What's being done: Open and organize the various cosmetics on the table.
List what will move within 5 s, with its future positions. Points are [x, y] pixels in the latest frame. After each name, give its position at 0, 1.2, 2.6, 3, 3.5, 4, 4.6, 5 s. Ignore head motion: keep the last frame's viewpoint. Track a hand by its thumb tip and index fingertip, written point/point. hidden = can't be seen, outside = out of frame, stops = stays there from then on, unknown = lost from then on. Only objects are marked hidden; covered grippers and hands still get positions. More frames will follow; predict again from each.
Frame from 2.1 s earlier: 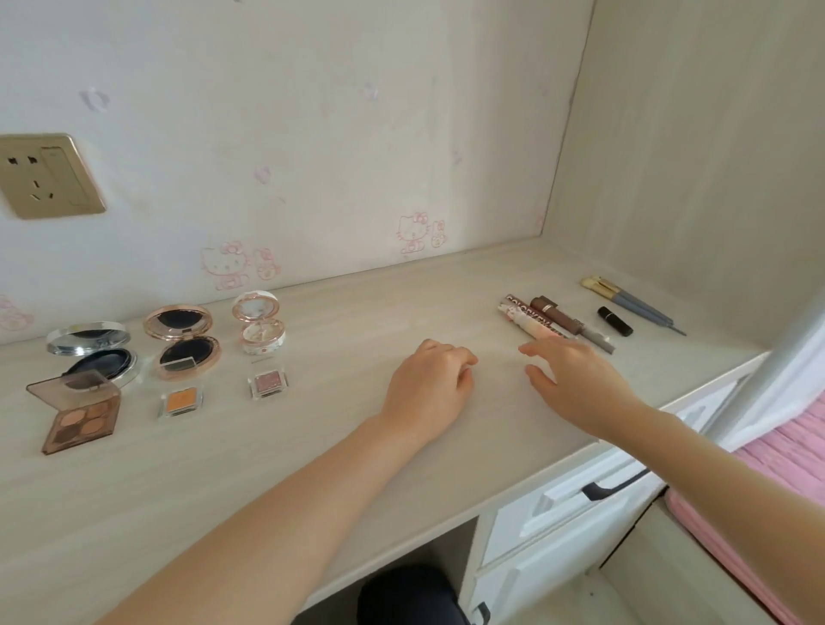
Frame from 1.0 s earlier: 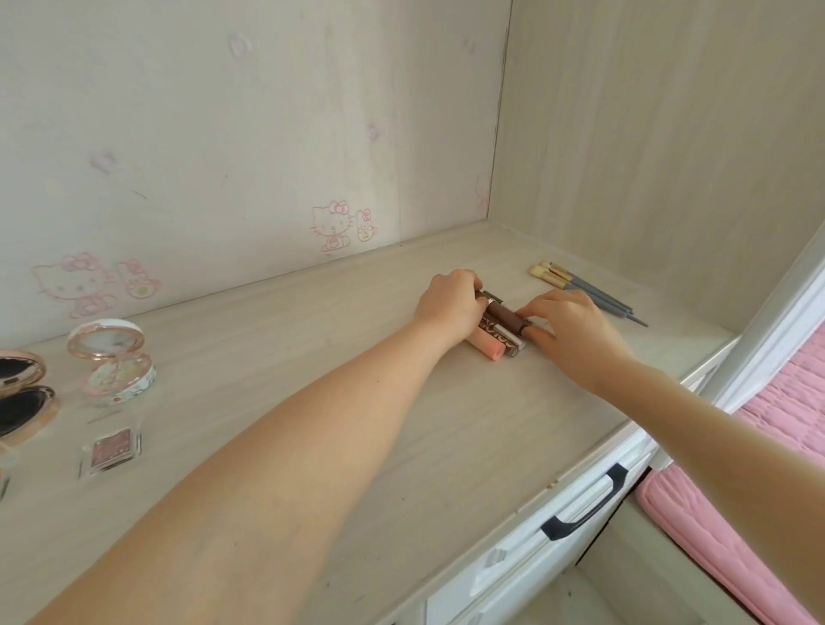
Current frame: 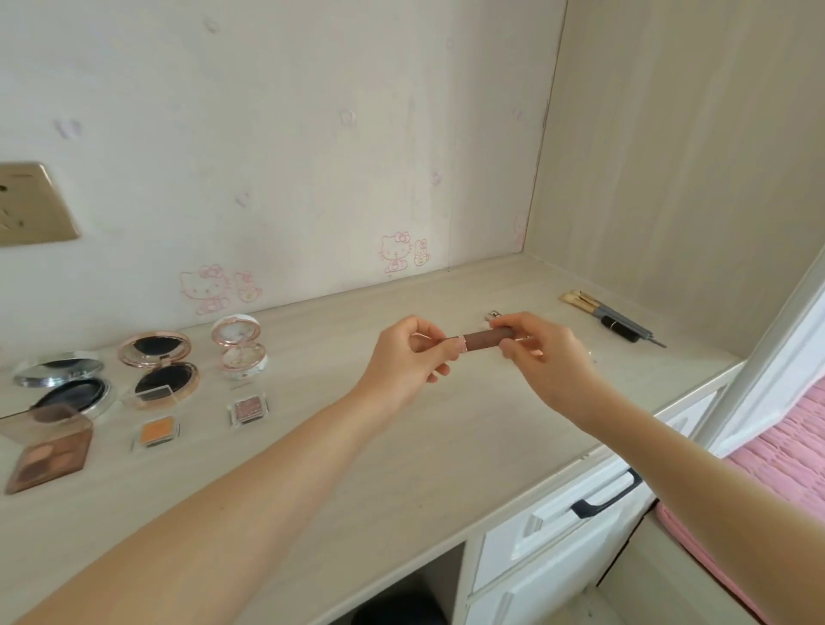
brown and rose-gold lipstick: [441, 344] [127, 499] [117, 481] [134, 466] [169, 475] [272, 318] [292, 321] [291, 315]
brown lipstick cap: [489, 339] [180, 480] [194, 435] [203, 433] [256, 430] [329, 343] [326, 329] [314, 323]
left hand: [461, 344]/[444, 343] [164, 485]/[166, 472] [157, 476]/[137, 472] [153, 467]/[153, 447] [200, 473]/[185, 473] [288, 325]/[269, 325] [304, 326]/[289, 324] [301, 327]/[289, 320]
right hand: [504, 340]/[488, 325] [218, 484]/[211, 477] [206, 443]/[208, 430] [210, 444]/[209, 429] [265, 438]/[251, 423] [333, 352]/[328, 342] [328, 333]/[328, 322] [320, 332]/[320, 327]

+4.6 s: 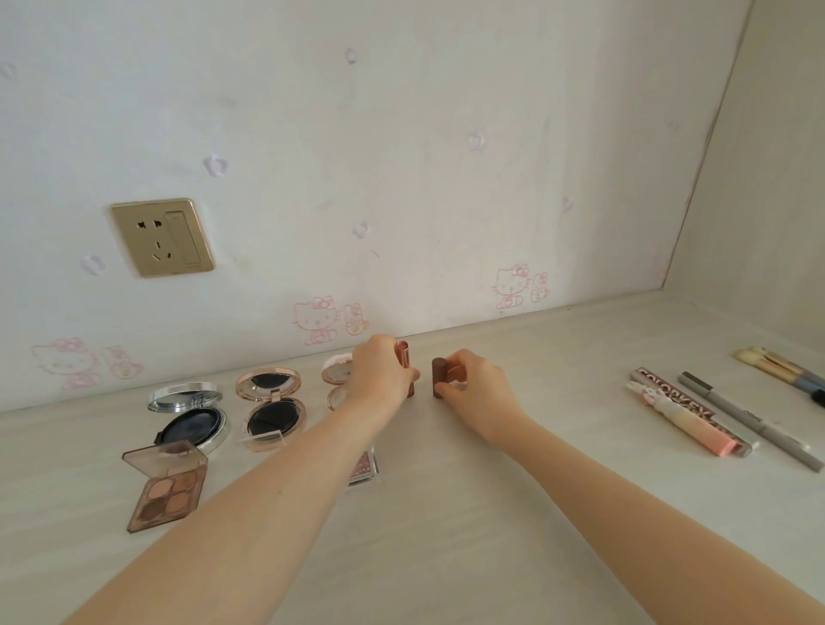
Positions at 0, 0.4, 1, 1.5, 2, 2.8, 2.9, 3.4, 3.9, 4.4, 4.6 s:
small black lipstick: hidden hidden hidden hidden hidden outside outside outside [719, 441] [515, 540] [429, 582]
black lipstick cap: hidden hidden hidden hidden hidden outside outside outside [749, 446] [555, 528] [470, 578]
left hand: [415, 371]/[401, 368] [412, 371]/[400, 363] [412, 370]/[400, 367] [390, 346]/[392, 330] [563, 417]/[564, 395] [818, 402]/[822, 378] [821, 405]/outside [821, 404]/[824, 396] [753, 459]/[730, 444] [528, 538]/[534, 511] [428, 603]/[429, 590]
right hand: [442, 381]/[441, 367] [430, 377]/[430, 371] [431, 380]/[439, 353] [495, 397]/[490, 371] [673, 447]/[657, 414] outside outside outside [768, 456]/[742, 432] [567, 538]/[550, 514] [478, 590]/[460, 563]

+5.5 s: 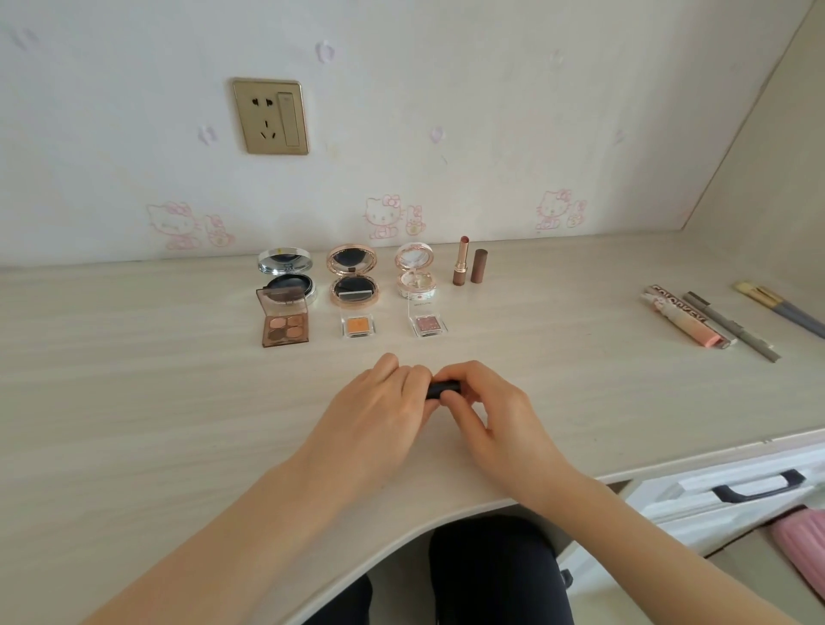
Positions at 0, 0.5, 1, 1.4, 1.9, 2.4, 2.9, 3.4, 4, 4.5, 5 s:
small black lipstick: [428, 390] [418, 385] [420, 363] [460, 368] [498, 295] [477, 287] [469, 285] stops
black lipstick cap: [446, 388] [447, 378] [482, 360] [507, 351] [530, 306] [495, 294] [484, 288] stops
left hand: [436, 392]/[412, 401] [454, 398]/[443, 384] [412, 361]/[433, 369] [467, 373]/[470, 369] [499, 297]/[498, 291] [478, 291]/[480, 285] [469, 285]/[470, 283] [465, 281]/[471, 280] [528, 268]/[531, 244] [644, 316]/[637, 299] [670, 300]/[649, 297]
right hand: [444, 392]/[432, 380] [448, 386]/[434, 370] [485, 363]/[468, 342] [509, 352]/[495, 333] [528, 309]/[525, 300] [499, 295]/[493, 287] [490, 292]/[485, 283] [494, 289]/[494, 276] [603, 308]/[596, 291] [725, 326]/[711, 310] [702, 345]/[712, 336]

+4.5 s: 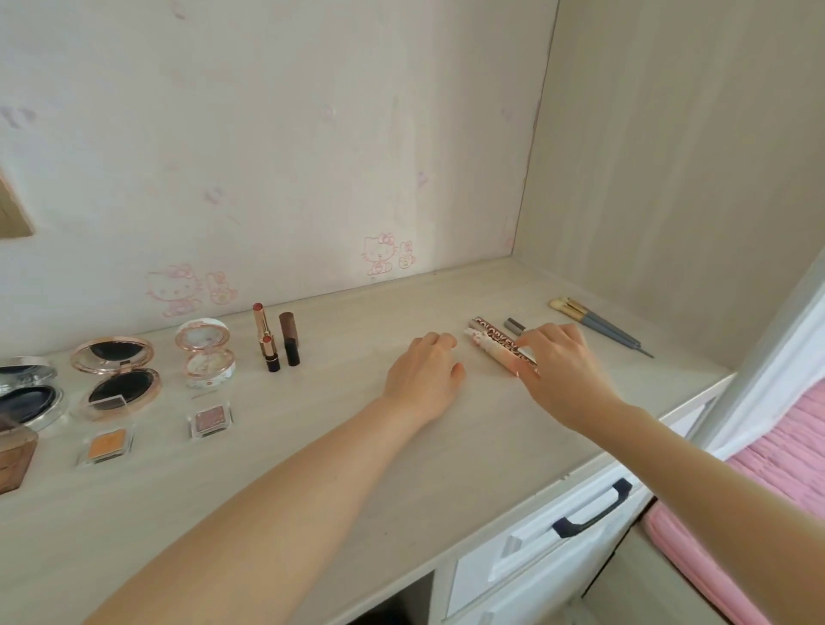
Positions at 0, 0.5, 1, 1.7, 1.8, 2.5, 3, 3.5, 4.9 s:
pink lip gloss with white ornamental cap: [495, 350] [499, 355] [477, 355] [308, 398] [279, 408] [135, 482] [124, 485] [125, 489] [118, 485]
left hand: [456, 357]/[452, 338] [484, 333]/[471, 332] [460, 336]/[441, 323] [320, 402]/[330, 406] [288, 419]/[293, 410] [144, 509]/[117, 471] [122, 508]/[110, 494] [124, 509]/[123, 486] [127, 504]/[116, 486]
right hand: [521, 357]/[507, 343] [516, 375]/[524, 364] [497, 372]/[498, 355] [309, 438]/[331, 436] [297, 441]/[307, 445] [135, 481]/[155, 475] [139, 489]/[152, 463] [137, 481]/[177, 424] [143, 485]/[175, 430]

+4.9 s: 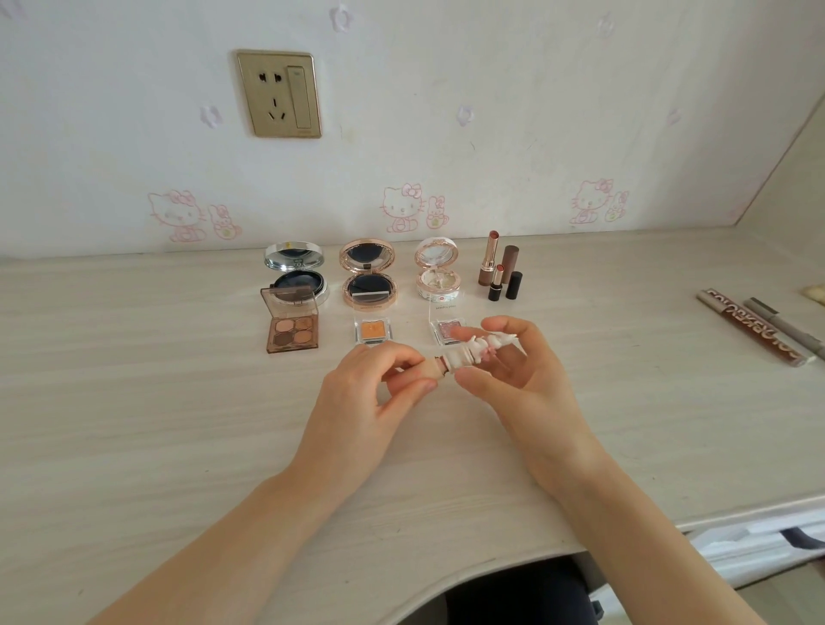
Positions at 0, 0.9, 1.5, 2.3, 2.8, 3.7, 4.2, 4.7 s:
pink lip gloss with white ornamental cap: [441, 365] [450, 366] [490, 374] [524, 350] [513, 345] stops
left hand: [434, 382]/[425, 365] [444, 389]/[431, 371] [495, 413]/[482, 390] [541, 395]/[539, 384] [535, 377]/[527, 376] [541, 376]/[543, 357] [678, 341]/[684, 326] [711, 302]/[702, 275]
right hand: [454, 371]/[477, 331] [475, 349]/[478, 326] [508, 329]/[503, 322] [510, 316]/[509, 318] [500, 312]/[502, 319] [595, 336]/[585, 324] [772, 374]/[752, 362] [803, 346]/[788, 335]

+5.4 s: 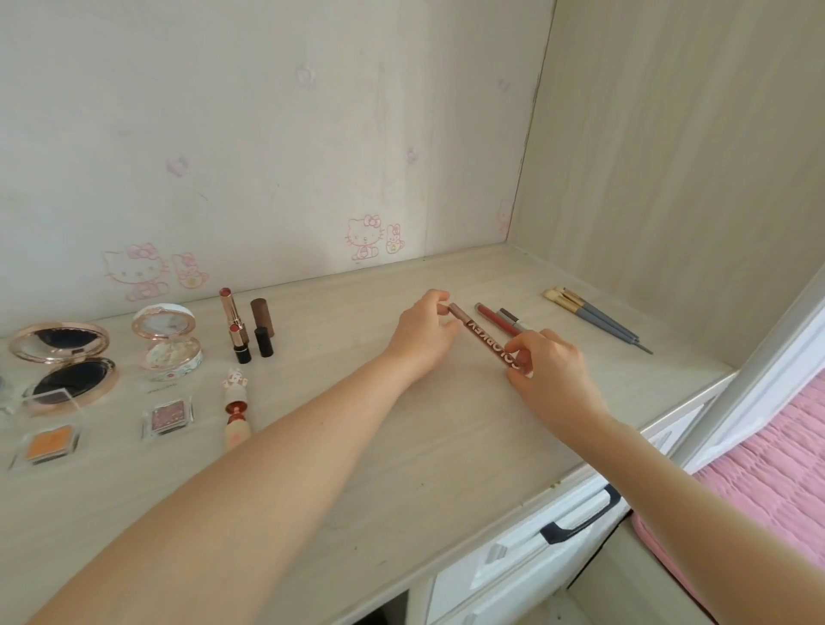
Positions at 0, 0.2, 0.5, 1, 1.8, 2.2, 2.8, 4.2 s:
slim lettered lip gloss with metallic cap: [485, 338] [467, 340] [392, 349] [164, 389] outside outside outside outside
left hand: [456, 318]/[446, 294] [435, 315]/[413, 294] [384, 340]/[385, 333] [190, 386]/[199, 374] [18, 571]/outside outside/[16, 536] [5, 563]/[8, 533] outside/[1, 533]
right hand: [511, 366]/[507, 349] [494, 374]/[489, 352] [418, 398]/[419, 375] [195, 464]/[202, 448] [47, 504]/[57, 543] [59, 534]/[49, 524] [95, 511]/[89, 491] [79, 523]/[68, 498]

